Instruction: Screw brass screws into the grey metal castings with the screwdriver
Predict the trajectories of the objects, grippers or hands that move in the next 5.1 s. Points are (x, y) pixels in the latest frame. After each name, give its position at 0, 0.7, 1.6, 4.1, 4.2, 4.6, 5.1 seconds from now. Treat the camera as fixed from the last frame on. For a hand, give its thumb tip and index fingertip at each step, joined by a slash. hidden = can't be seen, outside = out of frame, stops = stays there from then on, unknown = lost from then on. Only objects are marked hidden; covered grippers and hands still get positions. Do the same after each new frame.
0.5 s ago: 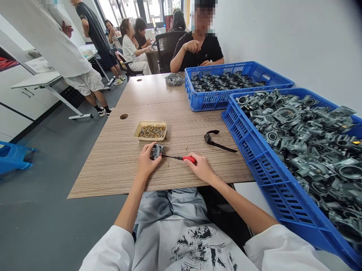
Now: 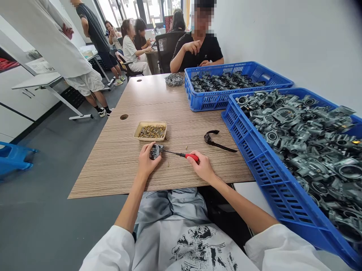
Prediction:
red-handled screwdriver: (182, 155) (182, 156) (176, 149) (183, 152) stops
right hand: (188, 157)/(189, 159) (188, 157)/(189, 160) (171, 168)/(172, 149) outside outside (327, 156)/(349, 168) (344, 158)/(342, 167)

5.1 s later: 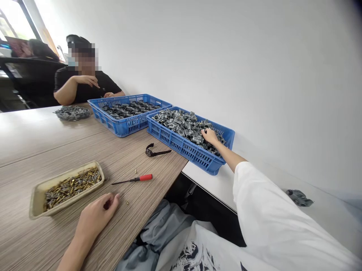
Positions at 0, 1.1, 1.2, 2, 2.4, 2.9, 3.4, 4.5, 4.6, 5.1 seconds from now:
grey metal casting: (205, 132) (116, 198) (108, 213) (100, 210) (104, 208) (101, 212) stops
left hand: (119, 196)/(110, 210) (136, 198)/(105, 197) (120, 206)/(96, 206) (113, 211)/(98, 196) (118, 214)/(107, 193) (115, 216)/(99, 199) (61, 195)/(58, 196) (94, 201)/(99, 205) (94, 205)/(99, 209) (92, 211)/(98, 214)
right hand: (202, 130)/(204, 134) (118, 187)/(120, 194) (107, 205)/(110, 208) (144, 177)/(140, 175) stops

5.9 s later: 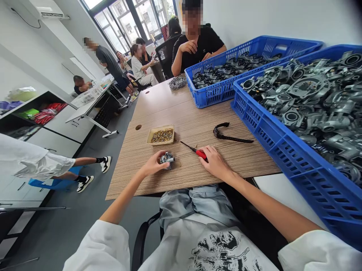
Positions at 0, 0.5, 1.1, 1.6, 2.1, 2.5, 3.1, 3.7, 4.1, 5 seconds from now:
red-handled screwdriver: (193, 150) (195, 149) (196, 149) (190, 151) (190, 153) (191, 154) (191, 155) (189, 158) stops
left hand: (170, 163)/(169, 153) (174, 163)/(171, 151) (173, 161)/(168, 145) stops
right hand: (201, 157)/(198, 152) (202, 154)/(200, 152) (200, 154)/(201, 151) (197, 154)/(197, 158) (198, 154)/(198, 160) (197, 155)/(197, 161) (197, 156)/(197, 162) (195, 160)/(197, 164) (195, 159)/(198, 166) (195, 162)/(199, 160)

